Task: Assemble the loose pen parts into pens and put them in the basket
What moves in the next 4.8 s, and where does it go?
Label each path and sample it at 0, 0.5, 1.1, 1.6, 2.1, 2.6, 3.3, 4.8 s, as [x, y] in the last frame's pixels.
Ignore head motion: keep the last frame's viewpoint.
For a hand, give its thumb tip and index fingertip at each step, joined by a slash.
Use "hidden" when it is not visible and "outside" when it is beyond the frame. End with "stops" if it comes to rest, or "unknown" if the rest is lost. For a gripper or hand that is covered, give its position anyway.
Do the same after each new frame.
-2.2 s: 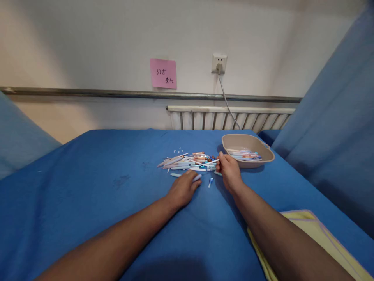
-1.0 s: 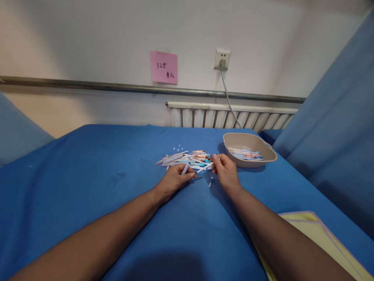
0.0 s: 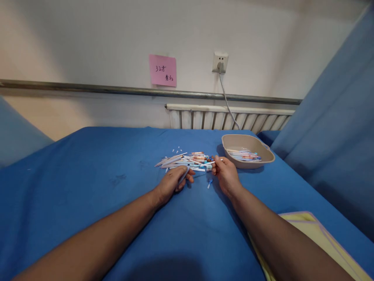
pale grey-blue pen barrel: [183, 176] [186, 174] [187, 174] [188, 175] [191, 182] [187, 182] [171, 167] [188, 178]
white pen refill: [212, 162] [209, 163] [209, 164] [207, 166] [197, 174] [194, 169] [177, 152] [194, 173]
left hand: [188, 166]/[194, 174] [194, 172]/[196, 178] [196, 174]/[197, 179] [196, 174]/[198, 180] [197, 176]/[199, 184] [194, 174]/[197, 174] [178, 160]/[180, 158] [195, 177]/[195, 178]
right hand: [216, 156]/[215, 164] [216, 155]/[215, 161] [216, 155]/[215, 161] [212, 156]/[212, 163] [199, 168]/[192, 172] [214, 156]/[208, 161] [209, 169]/[205, 168] [210, 165]/[209, 168]

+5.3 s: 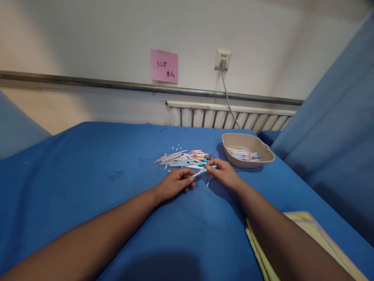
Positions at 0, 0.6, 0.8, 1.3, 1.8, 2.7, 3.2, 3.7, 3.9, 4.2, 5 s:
pale grey-blue pen barrel: [191, 178] [192, 180] [192, 180] [193, 180] [191, 179] [190, 181] [189, 181] [190, 178] [193, 177] [184, 167] [189, 174]
turquoise pen upper barrel: [209, 169] [205, 173] [206, 174] [205, 176] [204, 176] [205, 178] [206, 178] [203, 172] [203, 169] [191, 157] [199, 167]
small blue pen topper with white stem: [209, 182] [209, 182] [209, 182] [209, 182] [209, 182] [209, 182] [209, 182] [209, 182] [209, 182] [209, 182] [215, 157]
left hand: [197, 179]/[198, 180] [198, 182]/[199, 181] [198, 183]/[199, 181] [198, 182]/[199, 181] [199, 181]/[198, 181] [198, 183]/[198, 179] [198, 182]/[198, 180] [197, 181]/[197, 180] [199, 181]/[199, 178] [190, 164]/[190, 168] [195, 173]/[192, 180]
right hand: [205, 167]/[206, 170] [202, 176]/[201, 176] [201, 175]/[202, 179] [200, 176]/[203, 180] [199, 179]/[201, 176] [198, 179]/[202, 183] [199, 179]/[202, 183] [195, 178]/[195, 175] [195, 175]/[198, 175] [210, 162]/[213, 167] [216, 153]/[213, 152]

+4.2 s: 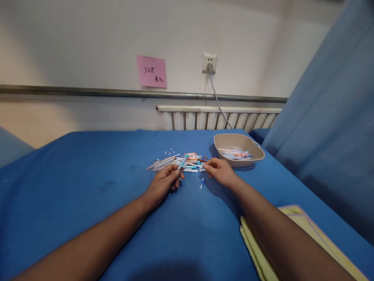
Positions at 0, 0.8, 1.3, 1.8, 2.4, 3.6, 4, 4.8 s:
pale grey-blue pen barrel: [176, 173] [181, 180] [182, 183] [179, 192] [180, 191] [179, 193] [179, 193] [217, 136]
turquoise pen upper barrel: [182, 162] [191, 171] [192, 172] [192, 175] [192, 176] [192, 174] [193, 173] [229, 128]
small blue pen topper with white stem: [202, 183] [206, 161] [200, 161] [198, 163] [198, 165] [199, 164] [201, 162] [239, 122]
left hand: [182, 170]/[182, 173] [188, 178]/[185, 185] [189, 180]/[187, 187] [189, 180]/[191, 187] [191, 183]/[191, 187] [190, 180]/[193, 185] [190, 179]/[192, 184] [226, 135]/[223, 137]
right hand: [203, 165]/[206, 170] [207, 156]/[204, 155] [201, 161]/[201, 159] [198, 164]/[200, 163] [198, 164]/[201, 164] [201, 162]/[201, 165] [205, 158]/[200, 165] [195, 160]/[194, 169]

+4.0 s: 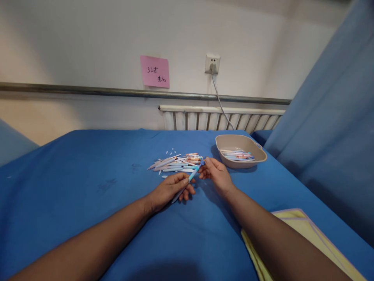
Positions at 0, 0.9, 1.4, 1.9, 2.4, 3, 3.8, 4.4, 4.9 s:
pale grey-blue pen barrel: [180, 193] [219, 136] [236, 148] [235, 150] [233, 154] hidden hidden hidden hidden
turquoise pen upper barrel: [194, 173] [231, 129] [248, 144] [244, 153] [245, 153] hidden hidden hidden hidden
small blue pen topper with white stem: [202, 162] [241, 123] [258, 142] [253, 153] [253, 159] stops
white pen refill: hidden hidden hidden hidden hidden hidden [189, 178] [194, 171] [193, 172]
left hand: [191, 180]/[192, 184] [228, 136]/[225, 138] [240, 148]/[239, 148] [238, 154]/[236, 154] [230, 146]/[229, 147] [158, 174]/[161, 171] [176, 184]/[177, 183] [169, 177]/[171, 178] [171, 182]/[175, 182]
right hand: [207, 159]/[201, 165] [197, 160]/[195, 169] [195, 166]/[192, 170] unknown

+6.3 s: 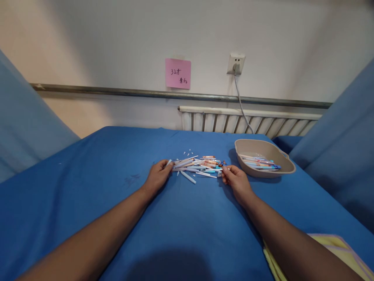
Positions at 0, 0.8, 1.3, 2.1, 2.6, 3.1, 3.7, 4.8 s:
white pen refill: [224, 167] [211, 176] [205, 193] [204, 193] [207, 175] [205, 179] [200, 181] [205, 180]
grey pen barrel: [168, 164] [190, 185] [196, 196] [197, 197] [191, 172] [191, 175] [190, 176] hidden
left hand: [174, 162]/[174, 167] [196, 187]/[199, 189] [203, 198]/[205, 204] [204, 199]/[203, 203] [193, 175]/[196, 173] [192, 182]/[195, 181] [183, 166]/[185, 168] [198, 185]/[199, 184]
right hand: [223, 167]/[223, 174] [217, 173]/[218, 178] [204, 194]/[207, 202] [203, 194]/[209, 206] [211, 176]/[208, 188] [214, 173]/[212, 182] [204, 173]/[200, 170] [205, 181]/[209, 186]

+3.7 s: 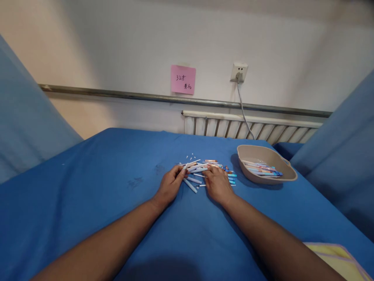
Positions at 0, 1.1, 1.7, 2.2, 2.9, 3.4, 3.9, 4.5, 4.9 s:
white pen refill: hidden [200, 182] [205, 187] [226, 176] [221, 178] [218, 180] [217, 182] [222, 177] [219, 180]
left hand: [187, 170]/[189, 172] [202, 190]/[203, 188] [207, 195]/[205, 199] [205, 189]/[202, 193] [203, 186]/[201, 193] [203, 186]/[201, 193] [206, 191]/[204, 188] [204, 191]/[206, 195] [206, 194]/[206, 201]
right hand: [207, 178]/[203, 175] [209, 186]/[212, 191] [206, 190]/[205, 189] [236, 168]/[233, 172] [231, 172]/[230, 174] [224, 176]/[223, 179] [220, 178]/[218, 181] [224, 174]/[223, 177] [221, 177]/[219, 179]

